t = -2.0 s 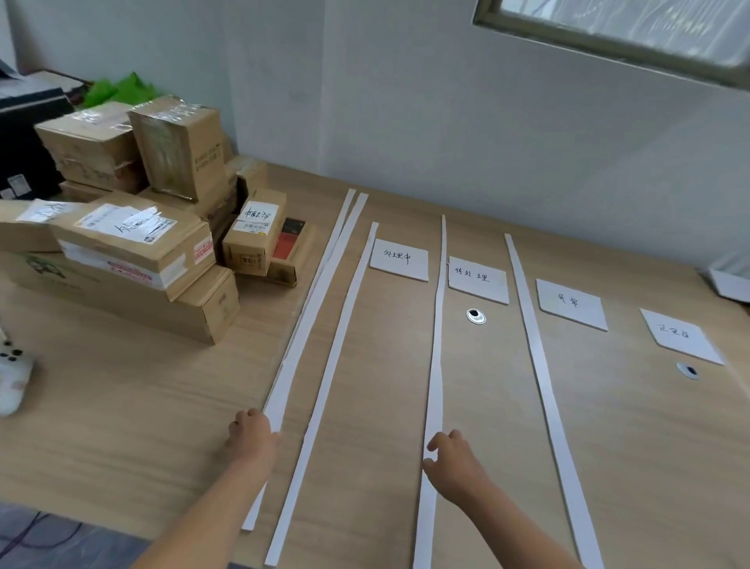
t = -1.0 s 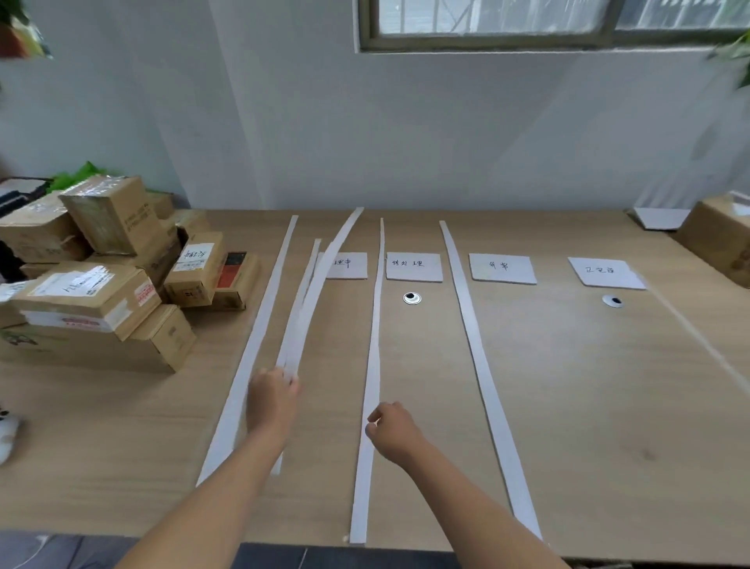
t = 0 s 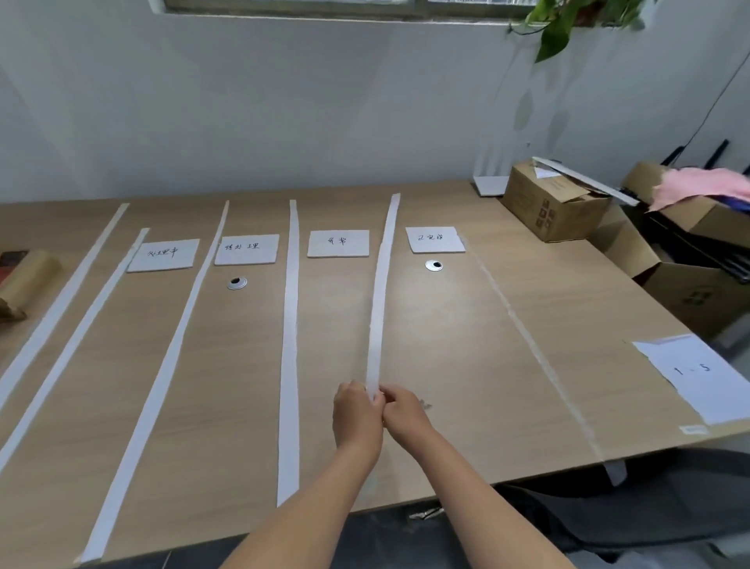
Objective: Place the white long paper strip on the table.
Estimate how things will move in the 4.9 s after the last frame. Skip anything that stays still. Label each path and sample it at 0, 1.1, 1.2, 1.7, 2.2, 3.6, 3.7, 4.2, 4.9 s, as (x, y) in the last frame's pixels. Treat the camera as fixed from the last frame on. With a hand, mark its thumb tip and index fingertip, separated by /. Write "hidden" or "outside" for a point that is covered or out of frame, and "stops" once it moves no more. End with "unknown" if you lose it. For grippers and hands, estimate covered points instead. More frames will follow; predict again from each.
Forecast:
long narrow white paper strip: (376, 328) (399, 328) (397, 328) (401, 324) (402, 312) stops
long tapered white paper strip: (55, 311) (55, 311) (55, 311) (55, 311) (55, 311) (55, 311) (55, 311) (33, 362) (17, 351)
left hand: (374, 390)/(366, 401) (427, 401)/(414, 401) (430, 400)/(418, 400) (433, 391)/(419, 396) (317, 353)/(307, 345) outside outside outside outside
right hand: (382, 409)/(364, 407) (439, 388)/(423, 390) (441, 387)/(425, 384) (451, 395)/(433, 380) (366, 334)/(361, 313) outside outside outside outside

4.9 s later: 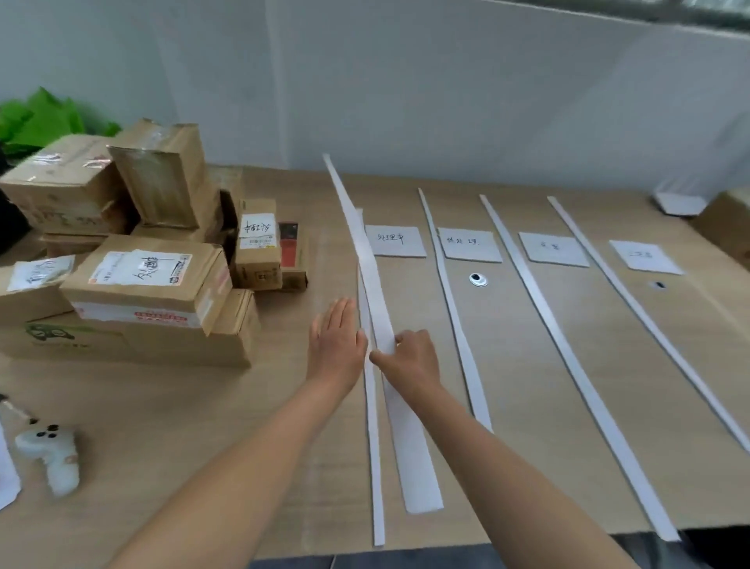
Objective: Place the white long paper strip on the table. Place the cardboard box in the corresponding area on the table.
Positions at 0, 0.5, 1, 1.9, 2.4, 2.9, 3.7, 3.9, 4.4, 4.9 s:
long tapered white paper strip: (384, 334) (651, 374) outside (734, 351) (721, 350) (701, 294) stops
left hand: (356, 327)/(348, 295) (644, 378)/(635, 338) outside (722, 353)/(693, 338) (710, 355)/(700, 335) (700, 339)/(684, 314) (588, 440)/(528, 393) outside (217, 470)/(137, 430) (111, 350)/(70, 319)
right hand: (371, 354)/(394, 357) (728, 430)/(745, 426) outside outside outside outside/(738, 326) (607, 357)/(590, 281) (516, 430)/(492, 342) (285, 360)/(277, 298) (238, 298)/(246, 264)

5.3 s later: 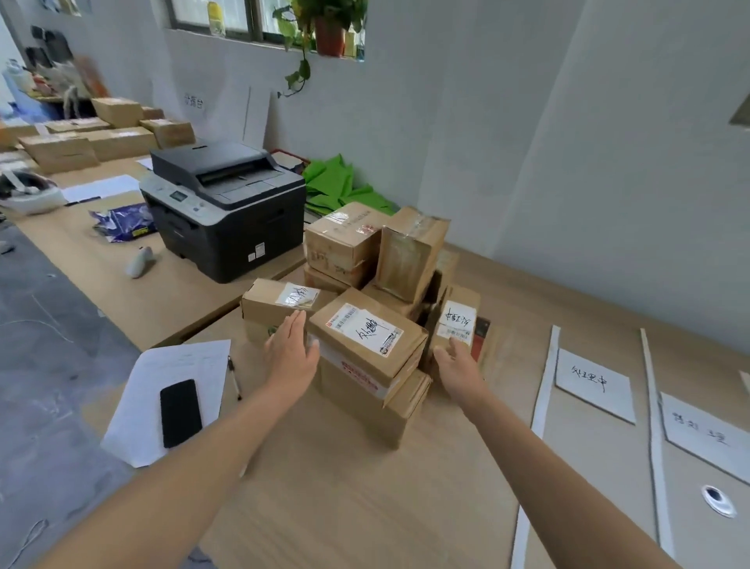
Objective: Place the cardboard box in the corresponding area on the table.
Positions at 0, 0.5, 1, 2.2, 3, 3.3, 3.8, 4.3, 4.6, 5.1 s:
wide cardboard box with red-and-white tape: (367, 340) (362, 340) (370, 330) outside outside (604, 509) (599, 436) (597, 412) (595, 418) (595, 418)
left hand: (312, 337)/(302, 307) (325, 366)/(317, 331) (333, 340)/(323, 309) (656, 554)/(670, 531) (610, 563)/(590, 531) (577, 495)/(562, 471) (572, 425)/(569, 411) (576, 399)/(568, 394) (588, 371)/(571, 359) (575, 344)/(565, 313)
right hand: (439, 347)/(451, 335) (416, 331)/(426, 336) (440, 339)/(433, 340) outside outside (657, 536)/(630, 521) (640, 453)/(625, 443) (627, 421)/(622, 424) (634, 385)/(646, 382) (639, 359)/(670, 330)

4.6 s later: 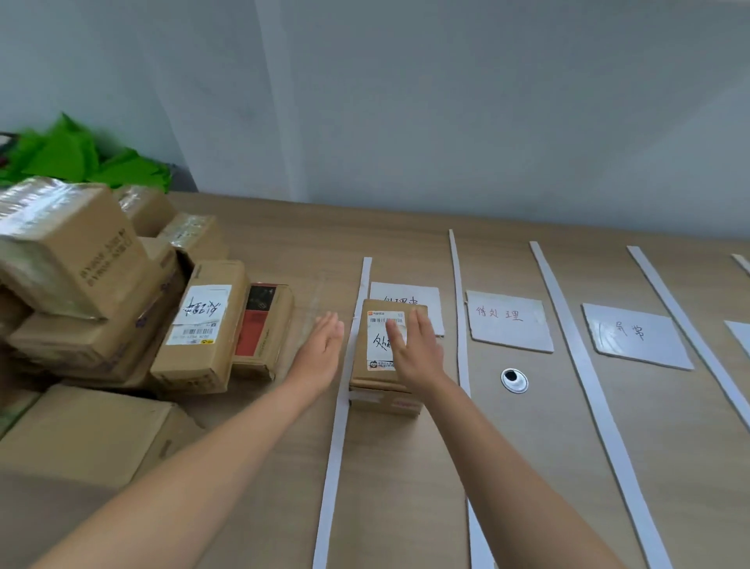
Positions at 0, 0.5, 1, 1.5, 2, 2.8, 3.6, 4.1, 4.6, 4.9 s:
small narrow labeled cardboard box: outside outside outside outside outside outside (144, 475) outside outside outside
left hand: (342, 323)/(336, 310) (266, 317)/(257, 275) outside outside outside outside (9, 506)/(64, 462) outside outside outside
right hand: (391, 320)/(414, 305) (339, 309)/(369, 257) (30, 357)/(80, 291) outside outside outside (123, 441)/(144, 390) outside outside outside

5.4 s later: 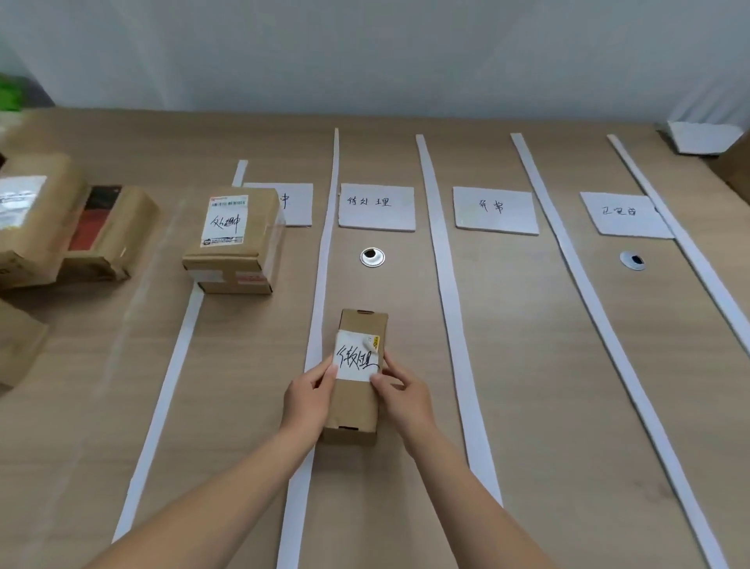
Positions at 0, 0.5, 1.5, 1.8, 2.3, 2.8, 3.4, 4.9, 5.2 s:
small narrow labeled cardboard box: (356, 373) (346, 297) (343, 269) stops
plain oblong cardboard box with label: (18, 343) (18, 343) (18, 343) (18, 343) (18, 343) (18, 343) (18, 343) (63, 363) (56, 361)
left hand: (333, 364)/(337, 353) (323, 290)/(324, 286) (300, 252)/(291, 226) (192, 241)/(174, 202) outside outside outside outside outside
right hand: (371, 377)/(378, 351) (362, 294)/(367, 277) (360, 216)/(359, 196) (261, 197)/(267, 139) outside outside outside (2, 325)/(37, 356) (3, 315)/(55, 344)

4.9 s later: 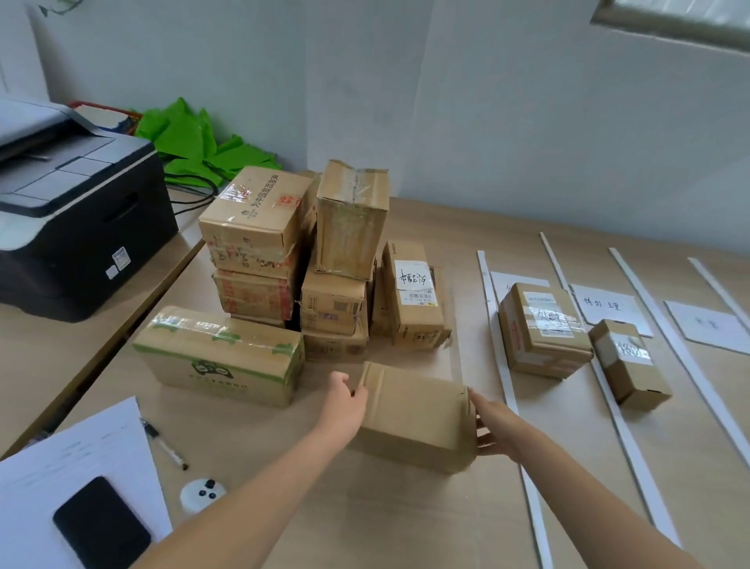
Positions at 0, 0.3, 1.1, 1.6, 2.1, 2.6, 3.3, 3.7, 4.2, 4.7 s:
plain oblong cardboard box with label: (415, 415) (432, 417) (473, 429) (483, 433) (500, 438) (522, 443) (686, 532) outside outside outside
left hand: (358, 383)/(350, 375) (364, 366)/(374, 384) (394, 428)/(383, 415) (426, 430)/(422, 441) (491, 433)/(457, 412) (519, 449)/(480, 410) (690, 535)/(643, 487) outside outside outside
right hand: (467, 386)/(462, 413) (504, 383)/(489, 407) (558, 430)/(527, 435) (564, 402)/(515, 423) (543, 442)/(536, 426) (570, 430)/(558, 403) outside/(734, 495) outside outside outside

